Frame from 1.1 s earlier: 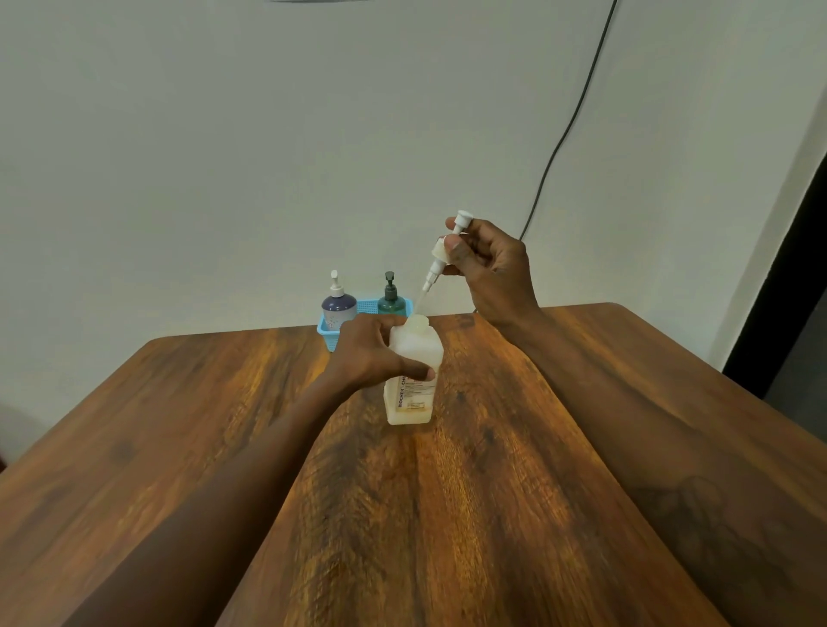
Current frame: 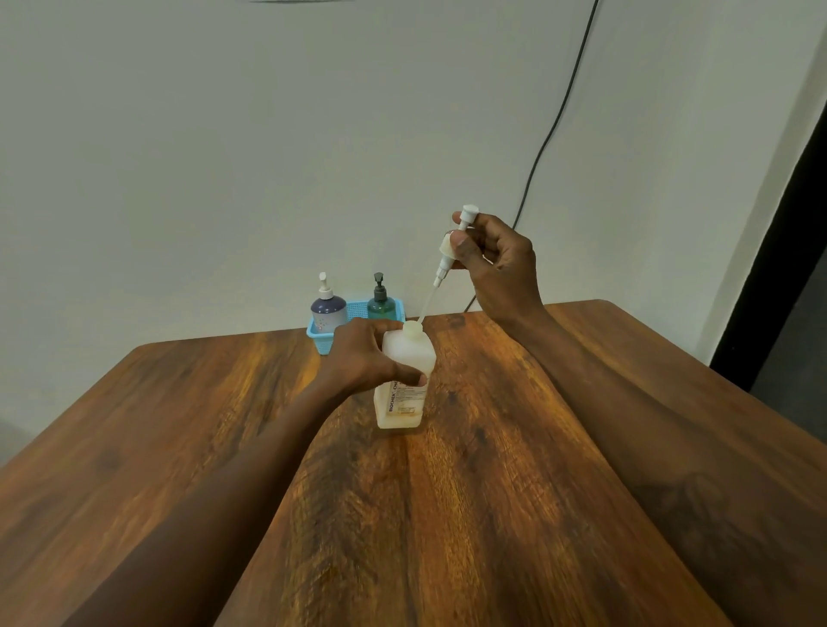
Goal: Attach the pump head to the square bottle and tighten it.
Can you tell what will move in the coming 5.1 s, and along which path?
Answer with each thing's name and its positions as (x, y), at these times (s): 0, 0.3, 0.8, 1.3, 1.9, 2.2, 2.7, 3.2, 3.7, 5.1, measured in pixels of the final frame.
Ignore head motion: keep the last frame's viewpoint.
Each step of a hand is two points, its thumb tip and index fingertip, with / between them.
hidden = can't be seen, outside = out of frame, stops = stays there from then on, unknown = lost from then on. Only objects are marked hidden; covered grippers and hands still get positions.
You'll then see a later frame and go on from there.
square translucent bottle: (404, 380) (428, 356) (445, 360) (448, 365) (445, 355) (435, 349) (437, 346) (442, 340) (438, 342) (466, 286)
white pump head: (454, 242) (433, 269) (444, 281) (457, 287) (458, 280) (442, 275) (442, 275) (448, 270) (446, 272) (463, 246)
left hand: (423, 370)/(400, 325) (444, 344)/(422, 308) (460, 340)/(437, 305) (470, 339)/(440, 309) (469, 332)/(439, 301) (456, 325)/(429, 292) (457, 325)/(428, 291) (464, 319)/(435, 284) (460, 321)/(432, 290) (473, 279)/(461, 264)
right hand: (458, 238)/(457, 221) (435, 265)/(432, 247) (437, 304)/(448, 278) (441, 300)/(466, 291) (434, 288)/(460, 276) (434, 290)/(436, 265) (433, 282)/(434, 260) (439, 281)/(438, 262) (432, 280)/(426, 233) (454, 255)/(464, 241)

